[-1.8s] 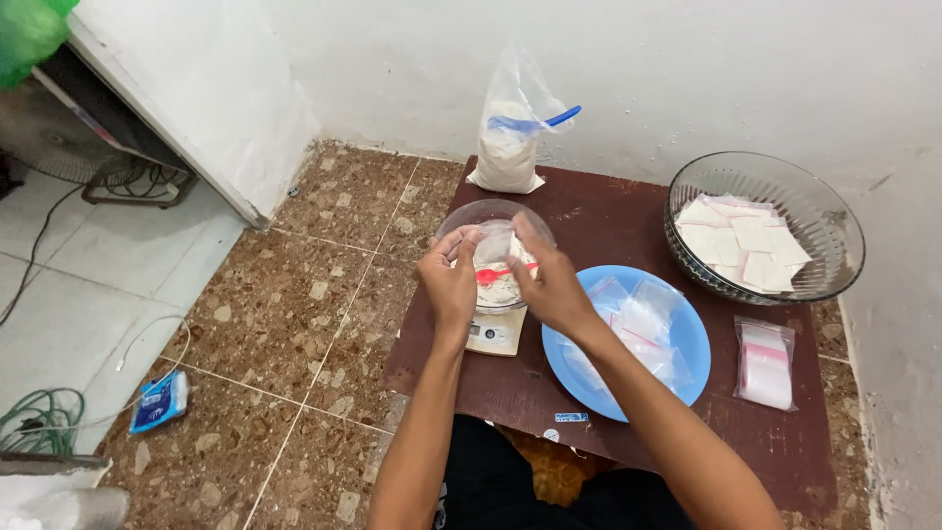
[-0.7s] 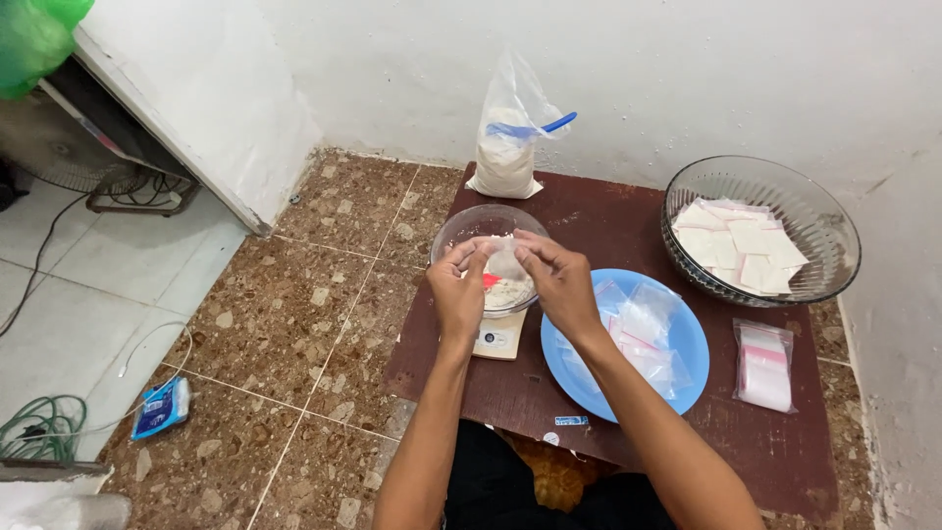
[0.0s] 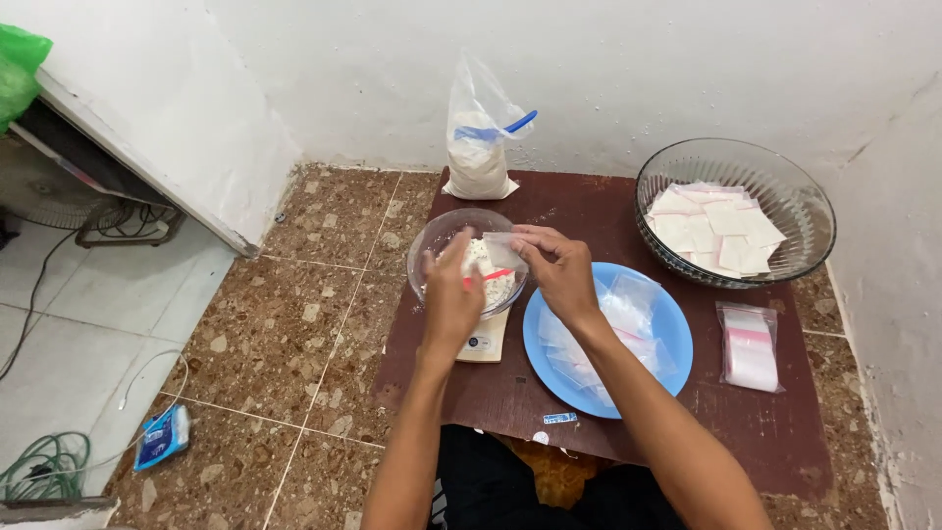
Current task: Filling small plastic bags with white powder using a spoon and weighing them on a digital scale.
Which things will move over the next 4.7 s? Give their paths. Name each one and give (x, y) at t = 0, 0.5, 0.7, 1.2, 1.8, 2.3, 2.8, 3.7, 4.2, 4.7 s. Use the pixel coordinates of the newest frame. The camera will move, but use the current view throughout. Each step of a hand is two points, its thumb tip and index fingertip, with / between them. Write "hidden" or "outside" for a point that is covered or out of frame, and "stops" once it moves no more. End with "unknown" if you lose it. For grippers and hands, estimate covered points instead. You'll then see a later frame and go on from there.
small zip bag with white powder: (502, 252) (528, 243) (540, 243) (583, 235) (627, 212) (634, 191) (640, 177) (632, 164) (640, 153) (637, 152)
left hand: (476, 271)/(470, 231) (473, 248)/(471, 267) (482, 266)/(478, 267) (538, 247)/(530, 216) (621, 195)/(621, 193) (631, 175)/(632, 178) (639, 163)/(636, 167) (625, 153)/(624, 152) (646, 168)/(634, 151) (650, 174)/(638, 160)
right hand: (512, 243)/(508, 236) (537, 233)/(532, 223) (547, 233)/(544, 222) (596, 223)/(589, 213) (641, 198)/(629, 195) (644, 185)/(644, 182) (647, 175)/(650, 173) (650, 164)/(646, 162) (639, 177)/(637, 178) (654, 175)/(653, 175)

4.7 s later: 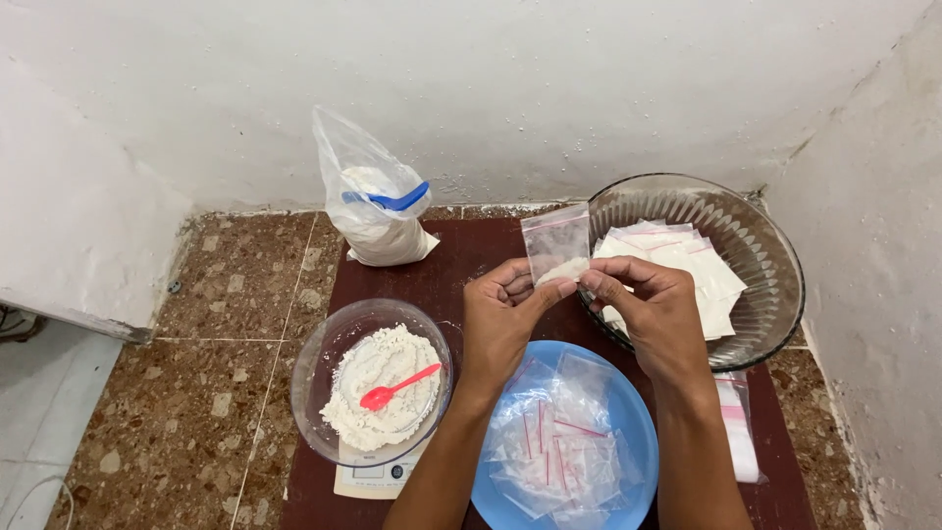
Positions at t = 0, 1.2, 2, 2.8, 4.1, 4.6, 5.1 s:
small zip bag with white powder: (558, 247) (552, 255) (551, 256) (519, 300) (542, 283) (542, 283) (535, 292)
left hand: (577, 284)/(560, 257) (565, 279)/(545, 251) (565, 289)/(555, 263) (550, 280)/(540, 262) (543, 276)/(535, 255) (532, 267)/(527, 246) (560, 281)/(548, 273)
right hand: (584, 276)/(582, 272) (572, 286)/(570, 286) (548, 296)/(546, 300) (520, 341)/(523, 348) (545, 325)/(543, 337) (548, 326)/(546, 335) (545, 333)/(543, 345)

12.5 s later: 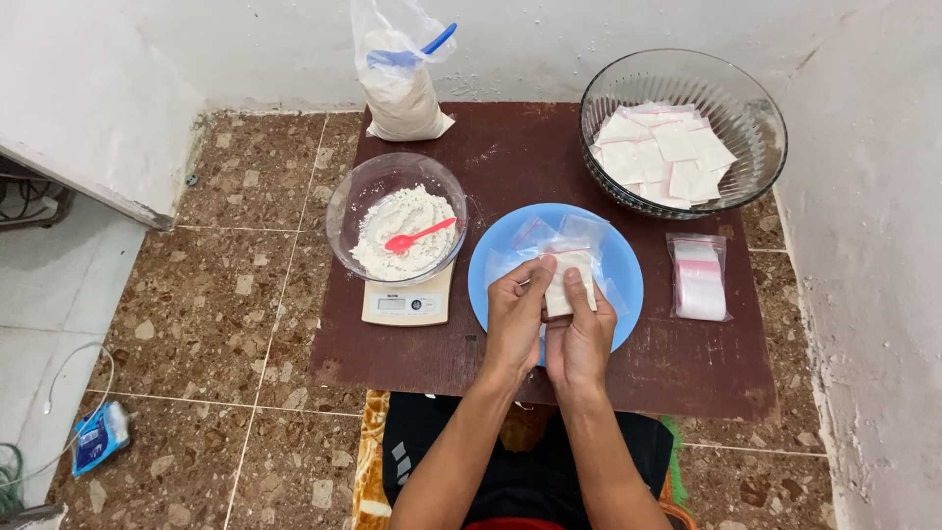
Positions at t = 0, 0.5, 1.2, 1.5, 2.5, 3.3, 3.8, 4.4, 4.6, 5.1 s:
small zip bag with white powder: (568, 281) (549, 281) (526, 279) (530, 282) (537, 302) (535, 304) (533, 301) (540, 313) (540, 314) (542, 307)
left hand: (552, 258)/(563, 259) (535, 262)/(544, 262) (505, 258)/(524, 255) (474, 258)/(526, 253) (485, 274)/(535, 269) (510, 278)/(536, 268) (516, 274)/(536, 265) (530, 283)/(546, 271) (532, 284)/(547, 272) (518, 271)/(545, 278)

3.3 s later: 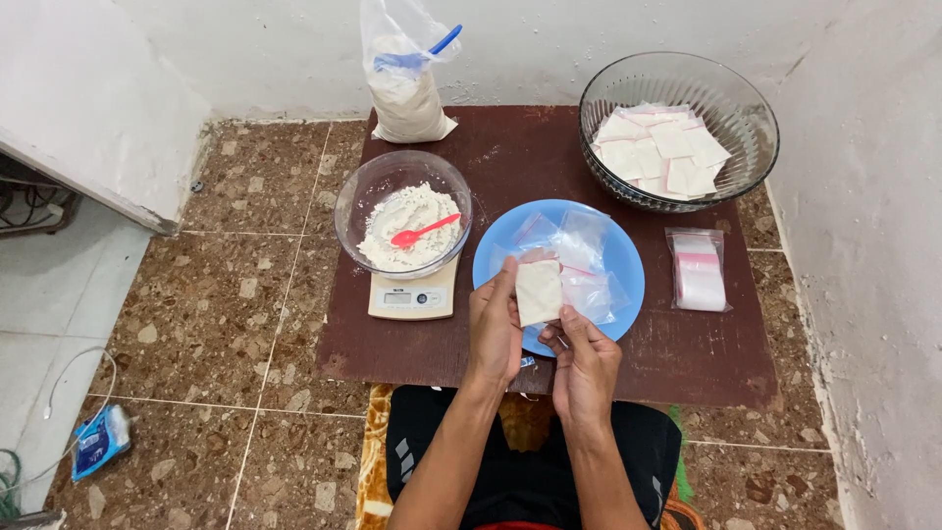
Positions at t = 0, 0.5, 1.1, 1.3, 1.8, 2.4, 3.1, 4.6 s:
small zip bag with white powder: (539, 289) (536, 286) (544, 296) (544, 297) (546, 291) (697, 102) (660, 127) (656, 145)
left hand: (515, 261)/(540, 253) (521, 258)/(539, 250) (534, 265)/(549, 255) (536, 267)/(550, 257) (522, 257)/(548, 265) (501, 233)/(529, 228) (504, 234)/(523, 226) (514, 283)/(522, 259)
right hand: (565, 312)/(554, 311) (565, 310)/(552, 313) (567, 300)/(546, 302) (560, 299)/(542, 300) (553, 285)/(544, 282) (696, 98)/(707, 119) (666, 109)/(668, 130) (537, 282)/(536, 268)

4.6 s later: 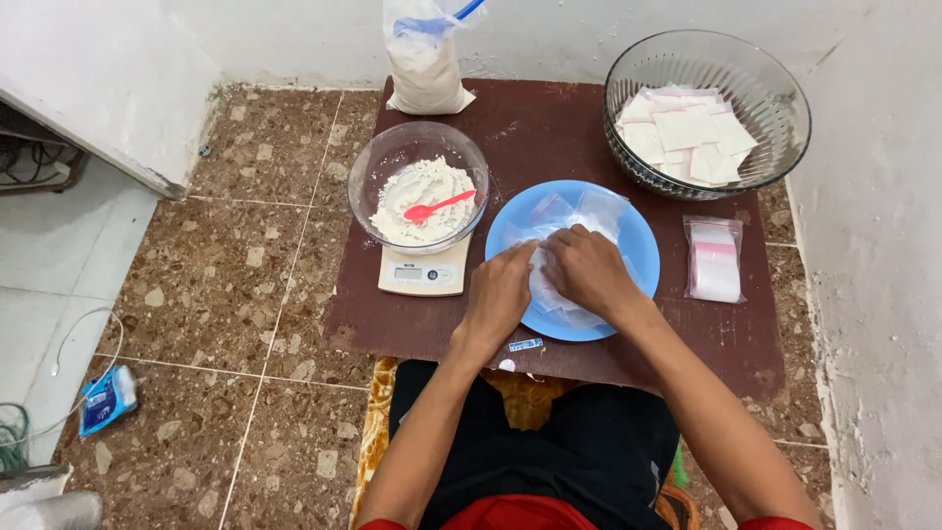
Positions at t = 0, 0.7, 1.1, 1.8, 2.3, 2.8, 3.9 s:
small empty clear zip bag: hidden (542, 243) (550, 247) (562, 250) (557, 273) (568, 283) (557, 275)
left hand: (527, 266)/(537, 242) (520, 281)/(538, 234) (545, 252)/(541, 235) (552, 246)/(545, 244) (556, 256)/(558, 257) (546, 269)/(540, 280) (570, 265)/(562, 234)
right hand: (549, 266)/(549, 252) (546, 262)/(547, 232) (558, 260)/(551, 230) (573, 265)/(573, 262) (559, 268)/(557, 266) (571, 253)/(576, 257) (563, 265)/(554, 256)

